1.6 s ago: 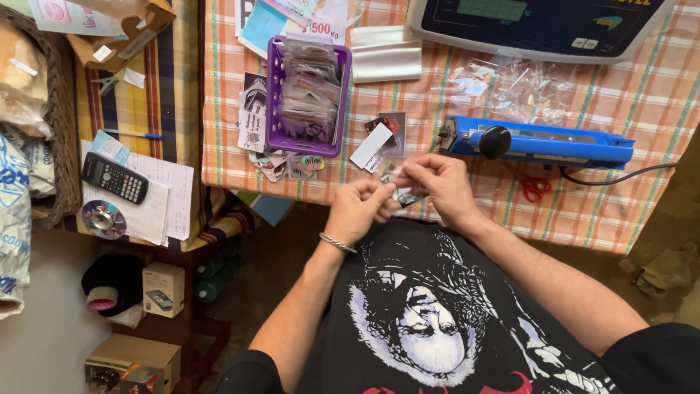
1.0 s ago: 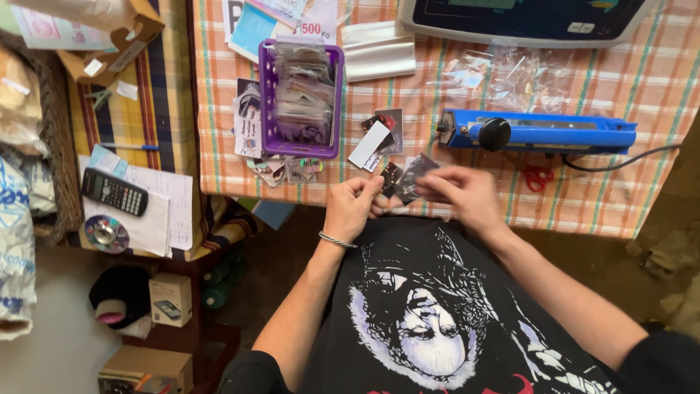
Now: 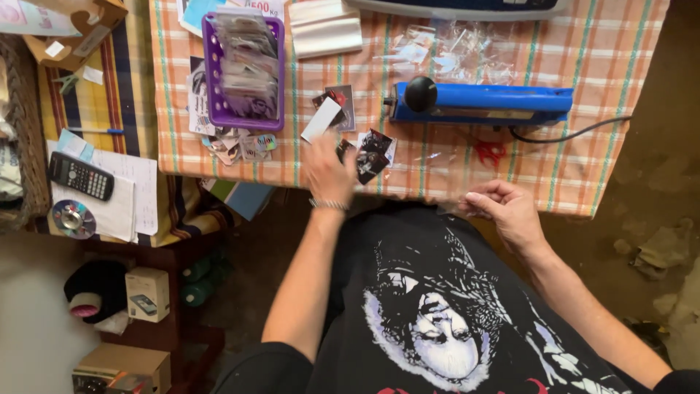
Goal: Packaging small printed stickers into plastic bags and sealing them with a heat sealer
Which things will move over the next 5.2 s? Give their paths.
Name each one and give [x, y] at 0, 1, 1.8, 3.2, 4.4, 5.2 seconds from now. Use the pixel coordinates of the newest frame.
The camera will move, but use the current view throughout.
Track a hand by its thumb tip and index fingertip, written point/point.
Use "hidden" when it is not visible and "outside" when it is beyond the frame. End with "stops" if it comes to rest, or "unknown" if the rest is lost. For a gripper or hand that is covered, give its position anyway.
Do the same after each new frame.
white sticker with script lettering: hidden hidden hidden [394, 166] [417, 197] [411, 193]
small clear plastic bag: [454, 197] [428, 202] [434, 205] [417, 193] [418, 197] [413, 190]
narrow white rectangular sticker: [322, 119] [292, 137] stops
left hand: [357, 149]/[339, 141] [363, 164]/[351, 151] [357, 153]/[362, 134] [389, 149]/[391, 137] [428, 166]/[420, 163] [406, 175]/[402, 173]
right hand: [469, 197]/[471, 189] [443, 204]/[447, 197] [448, 207]/[454, 197] [426, 197]/[428, 187] [423, 174]/[422, 164] [430, 208]/[430, 181]

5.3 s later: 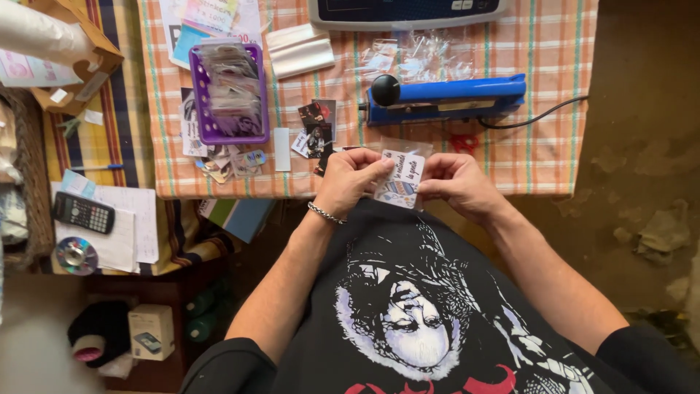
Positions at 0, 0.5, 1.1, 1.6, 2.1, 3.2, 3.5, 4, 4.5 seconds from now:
white sticker with script lettering: [400, 180] [420, 168] [384, 174] [368, 197] [358, 187] [384, 159] [369, 147] [354, 166] [360, 165]
small clear plastic bag: [402, 173] [425, 163] [389, 170] [373, 198] [359, 187] [385, 159] [366, 150] [347, 170] [335, 175]
left hand: [393, 163]/[390, 162] [406, 187]/[405, 193] [376, 185]/[372, 191] [331, 196]/[338, 208] [336, 199]/[326, 202] [367, 169]/[347, 155] [345, 154]/[333, 146] [319, 174]/[311, 166] [305, 173]/[295, 165]
right hand: [415, 189]/[418, 175] [427, 192]/[432, 182] [405, 176]/[406, 167] [394, 179]/[399, 181] [384, 186]/[390, 184] [424, 151]/[409, 147] [394, 137]/[393, 143] [374, 153]/[369, 158] [382, 151]/[381, 159]

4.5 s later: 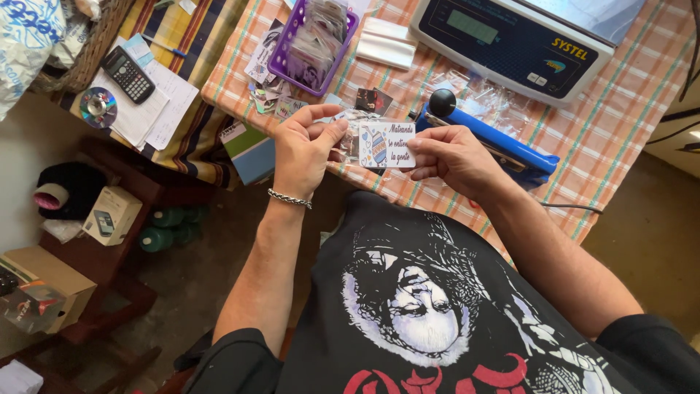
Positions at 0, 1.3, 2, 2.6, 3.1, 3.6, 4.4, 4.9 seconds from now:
white sticker with script lettering: [387, 144] [420, 110] [426, 114] [415, 136] [416, 139] [409, 142] [409, 150] [389, 147]
small clear plastic bag: [363, 139] [361, 129] [365, 126] [353, 131] [354, 133] [356, 136] [361, 150] [384, 149]
left hand: [341, 121]/[336, 112] [332, 135]/[332, 143] [333, 132]/[331, 139] [325, 126]/[325, 134] [326, 125]/[325, 133] [333, 123]/[329, 128] [353, 124]/[350, 110] [378, 136]/[369, 115]
right hand: [412, 142]/[407, 149] [445, 117]/[442, 124] [446, 123]/[443, 132] [436, 135]/[436, 146] [440, 138]/[440, 147] [429, 136]/[429, 146] [427, 146]/[429, 154] [410, 143]/[409, 138]

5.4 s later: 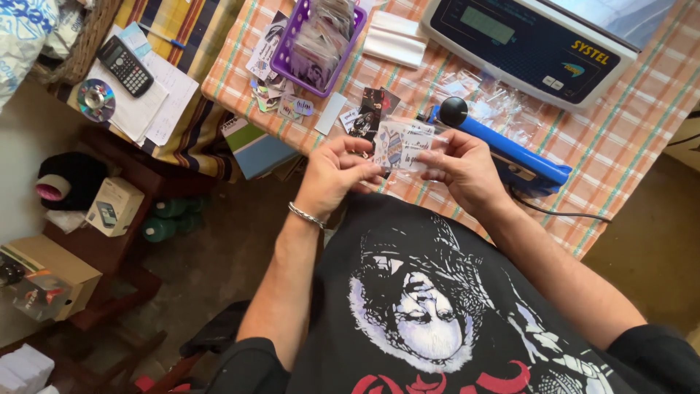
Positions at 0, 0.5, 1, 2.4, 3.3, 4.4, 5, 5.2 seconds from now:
white sticker with script lettering: [402, 147] [399, 155] [375, 156] [368, 162] [382, 167] [440, 145] [421, 160] [405, 162]
small clear plastic bag: [407, 149] [400, 160] [382, 159] [375, 164] [386, 169] [364, 150] [366, 155] [389, 160]
left hand: [378, 166]/[369, 148] [373, 179]/[364, 155] [366, 166]/[365, 174] [353, 164]/[351, 173] [366, 170]/[367, 174] [339, 153]/[343, 158] [351, 154]/[355, 159] [368, 159]/[370, 163]
right hand: [416, 154]/[427, 149] [403, 161]/[405, 154] [419, 139]/[395, 153] [414, 159]/[414, 157] [403, 166]/[405, 166] [468, 145]/[473, 141] [447, 156]/[450, 152] [432, 157]/[430, 152]

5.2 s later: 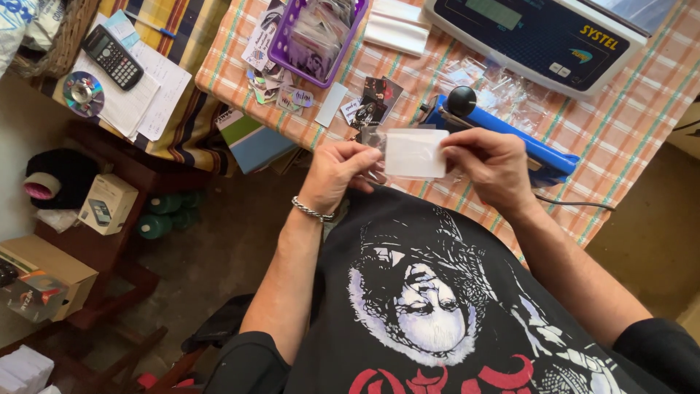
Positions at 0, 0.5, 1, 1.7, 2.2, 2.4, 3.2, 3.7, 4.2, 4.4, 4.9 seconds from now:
white sticker with script lettering: [416, 153] [396, 134] [406, 144] [398, 180] [394, 194] [394, 186] [382, 193] [393, 137] [475, 146] [471, 148] [471, 151]
small clear plastic bag: [399, 152] [396, 134] [408, 144] [398, 179] [396, 190] [395, 181] [383, 190] [394, 136] [473, 142] [469, 145] [469, 149]
blue heat sealer: [503, 131] [503, 131] [503, 131] [503, 131] [503, 131] [503, 131] [503, 131] [472, 136] [491, 155] [488, 159] [486, 157]
left hand: [377, 151]/[379, 155] [385, 138]/[388, 135] [386, 144]/[387, 140] [394, 162]/[396, 159] [393, 167]/[394, 163] [383, 160]/[385, 160] [364, 185]/[364, 185] [378, 148]/[379, 155] [462, 158]/[466, 162] [462, 161]/[464, 162] [461, 165]/[464, 167]
right hand: [444, 148]/[442, 143] [453, 113]/[427, 135] [426, 136]/[425, 134] [415, 168]/[413, 151] [414, 172]/[405, 151] [415, 164]/[400, 145] [393, 173]/[385, 145] [448, 106]/[454, 99] [463, 112]/[462, 97] [455, 112]/[451, 101] [449, 110]/[445, 100]

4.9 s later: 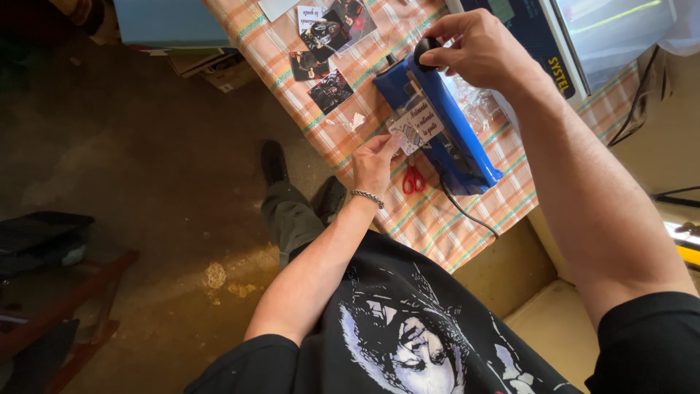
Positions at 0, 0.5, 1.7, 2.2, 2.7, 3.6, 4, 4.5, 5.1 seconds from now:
white sticker with script lettering: [416, 126] [416, 127] [418, 127] [418, 129] [376, 196] [339, 196] [341, 185] [321, 187] [349, 174]
small clear plastic bag: [415, 123] [415, 124] [416, 124] [416, 126] [373, 193] [335, 194] [338, 182] [317, 184] [347, 170]
left hand: [400, 136]/[402, 140] [402, 137]/[403, 143] [407, 132]/[404, 144] [405, 140]/[404, 150] [362, 203]/[363, 208] [325, 206]/[328, 216] [329, 193]/[330, 204] [310, 197]/[314, 205] [335, 178]/[333, 181]
right hand: [422, 58]/[422, 46] [422, 56]/[422, 46] [415, 58]/[418, 49] [414, 56]/[417, 49] [430, 53]/[431, 41] [463, 96]/[450, 96] [447, 95]/[442, 89] [446, 99]/[455, 106] [517, 92]/[531, 75]

